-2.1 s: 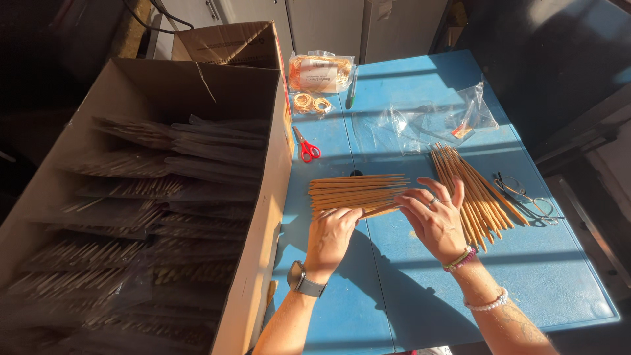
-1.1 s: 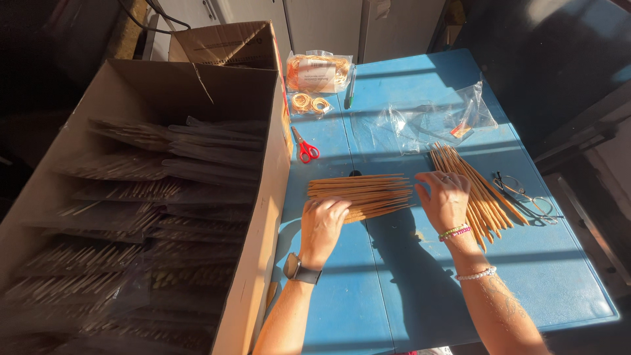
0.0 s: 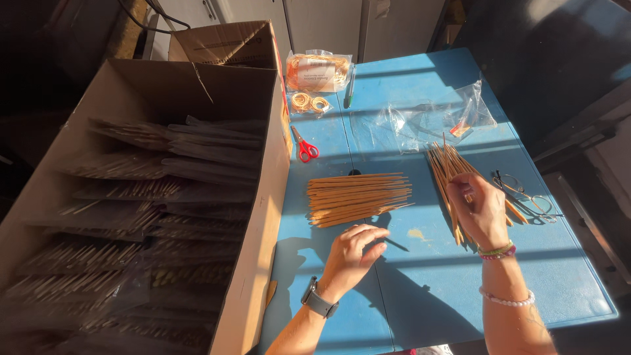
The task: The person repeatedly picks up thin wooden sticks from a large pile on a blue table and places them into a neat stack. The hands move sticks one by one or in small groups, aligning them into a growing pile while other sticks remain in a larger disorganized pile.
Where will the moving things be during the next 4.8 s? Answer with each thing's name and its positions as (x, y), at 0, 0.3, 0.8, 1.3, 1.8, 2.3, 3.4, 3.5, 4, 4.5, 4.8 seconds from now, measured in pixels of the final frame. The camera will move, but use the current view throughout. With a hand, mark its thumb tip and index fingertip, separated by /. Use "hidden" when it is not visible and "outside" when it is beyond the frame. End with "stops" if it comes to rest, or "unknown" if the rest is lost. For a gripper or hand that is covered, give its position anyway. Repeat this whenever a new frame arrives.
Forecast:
wooden crochet hook: (452, 195) (423, 198) (376, 205) (357, 180) hidden hidden hidden hidden hidden hidden hidden
wooden crochet hook: hidden hidden hidden hidden hidden hidden (392, 211) (377, 215) (361, 183) hidden hidden
left hand: (385, 242)/(388, 234) (413, 252)/(412, 232) (355, 211)/(359, 207) (330, 188)/(334, 182) (332, 198)/(337, 192) (368, 247)/(374, 245) (363, 232)/(367, 227) (359, 226)/(367, 219) (342, 197)/(348, 187) (353, 213)/(357, 205) (370, 236)/(373, 230)
right hand: (448, 188)/(449, 186) (425, 205)/(421, 207) (415, 189)/(407, 188) (388, 182)/(385, 179) (419, 175)/(416, 169) (453, 190)/(457, 191) (412, 215)/(416, 205) (400, 214)/(397, 205) (383, 187)/(380, 183) (423, 189)/(422, 181) (439, 199)/(448, 194)

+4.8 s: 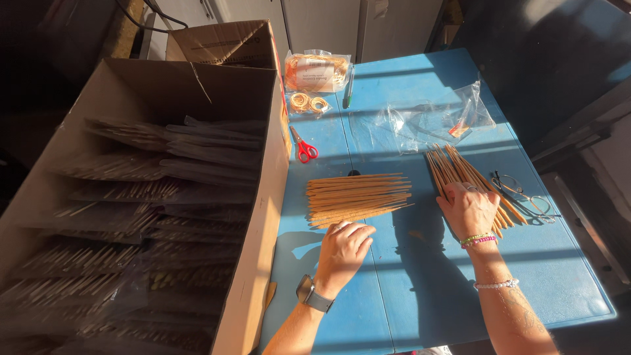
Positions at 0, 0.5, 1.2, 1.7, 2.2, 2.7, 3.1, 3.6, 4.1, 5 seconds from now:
wooden crochet hook: hidden (442, 193) (373, 212) (360, 189) hidden hidden hidden hidden hidden hidden
wooden crochet hook: hidden hidden hidden hidden hidden hidden hidden hidden (449, 174) (385, 194)
left hand: (370, 237)/(374, 231) (386, 245)/(388, 238) (356, 223)/(362, 218) (343, 201)/(346, 195) (356, 211)/(357, 209) (373, 255)/(373, 269) (379, 257)/(380, 266) (381, 258)/(381, 267) (387, 238)/(388, 229) (361, 201)/(366, 198)
right hand: (439, 200)/(447, 194) (444, 199)/(445, 197) (396, 213)/(393, 211) (381, 195)/(380, 190) (400, 193)/(401, 191) (454, 193)/(460, 192) (463, 197)/(459, 204) (457, 196)/(457, 207) (441, 182)/(441, 183) (409, 192)/(403, 187)

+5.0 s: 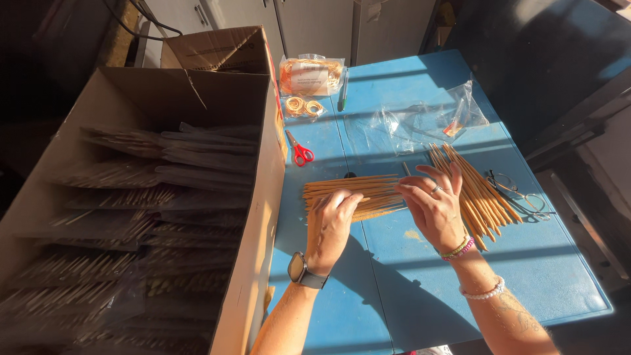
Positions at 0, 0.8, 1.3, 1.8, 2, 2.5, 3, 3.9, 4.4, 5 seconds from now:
thick wooden crochet hook: (416, 189) (416, 189) (416, 189) (416, 189) (416, 189) (416, 189) (437, 200) (362, 200) (348, 185) hidden
wooden crochet hook: (380, 195) (371, 184) (362, 185) (356, 187) hidden hidden hidden hidden hidden hidden
left hand: (356, 203)/(360, 200) (344, 194)/(348, 189) (334, 195)/(339, 191) (328, 198)/(331, 189) (328, 200)/(332, 189) (373, 251)/(377, 250) (381, 252)/(387, 248) (342, 204)/(347, 201) (329, 199)/(334, 190) (351, 233)/(353, 226)
right hand: (403, 193)/(396, 188) (410, 181)/(404, 178) (397, 180)/(393, 179) (390, 184)/(386, 180) (405, 181)/(400, 177) (458, 189)/(459, 196) (429, 204)/(431, 203) (381, 197)/(377, 187) (367, 191)/(365, 183) (437, 187)/(442, 183)

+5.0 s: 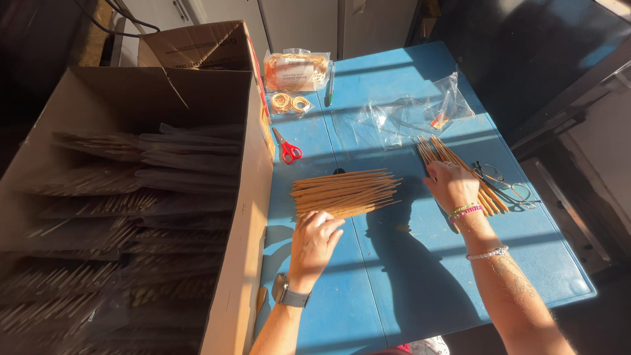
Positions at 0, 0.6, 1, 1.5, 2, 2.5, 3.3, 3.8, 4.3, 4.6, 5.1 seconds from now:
wooden crochet hook: hidden (433, 196) (408, 196) (372, 180) (344, 178) (342, 179) hidden hidden hidden hidden hidden
wooden crochet hook: hidden hidden hidden hidden hidden hidden hidden (438, 197) (394, 187) (368, 185) (346, 177)
left hand: (342, 230)/(343, 223) (358, 240)/(359, 231) (378, 229)/(377, 214) (340, 206)/(346, 197) (323, 193)/(327, 187) (321, 194)/(324, 187) (350, 242)/(355, 237) (355, 242)/(360, 239) (383, 231)/(384, 211) (339, 204)/(345, 195) (329, 186)/(331, 181)
right hand: (426, 180)/(430, 176) (428, 183)/(433, 184) (408, 185)/(411, 180) (393, 182)/(400, 172) (365, 183)/(365, 179) (364, 186)/(363, 178) (443, 185)/(442, 188) (440, 188)/(437, 192) (397, 181)/(394, 182) (390, 184)/(393, 172) (366, 176)/(364, 177)

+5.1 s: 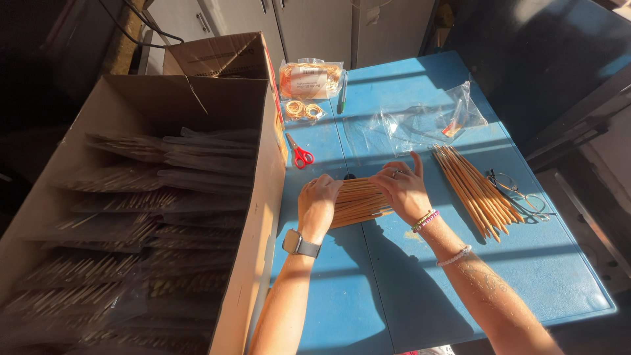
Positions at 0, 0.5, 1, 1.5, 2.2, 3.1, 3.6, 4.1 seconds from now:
wooden crochet hook: (355, 179) (353, 180) (346, 165) (346, 165) (346, 165) (348, 163) (355, 172) hidden
wooden crochet hook: hidden hidden hidden (451, 187) (415, 175) (360, 183) hidden hidden
left hand: (338, 189)/(341, 184) (342, 204)/(339, 187) (349, 234)/(356, 224) (354, 239)/(360, 231) (389, 214)/(389, 194) (344, 176)/(344, 169) (345, 174)/(350, 170) (347, 179)/(354, 172)
right hand: (374, 180)/(372, 181) (390, 180)/(382, 178) (459, 188)/(462, 188) (466, 182)/(462, 191) (412, 181)/(408, 178) (374, 195)/(371, 190) (376, 197)/(374, 193) (435, 183)/(437, 174)

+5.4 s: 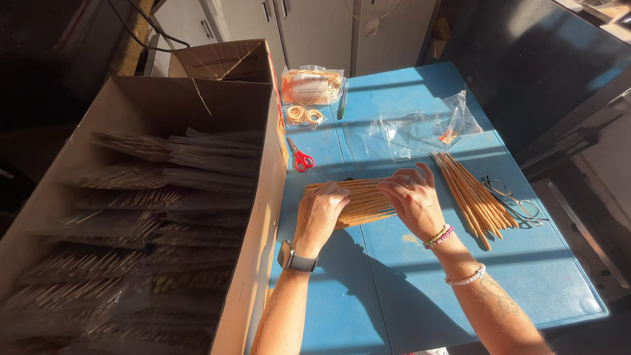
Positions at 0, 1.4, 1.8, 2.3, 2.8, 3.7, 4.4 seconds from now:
wooden crochet hook: hidden hidden (450, 198) (425, 177) (369, 190) (360, 195) hidden
thick wooden crochet hook: hidden hidden hidden hidden (463, 218) (463, 218) (456, 204)
left hand: (348, 199)/(351, 197) (367, 246)/(370, 240) (374, 247)/(378, 243) (391, 218)/(392, 196) (343, 198)/(351, 193) (336, 207)/(342, 199) (367, 229)/(372, 225)
right hand: (385, 190)/(380, 186) (454, 197)/(456, 193) (455, 195)/(450, 195) (421, 184)/(417, 175) (391, 190)/(388, 177) (387, 195)/(385, 191) (448, 191)/(447, 186)

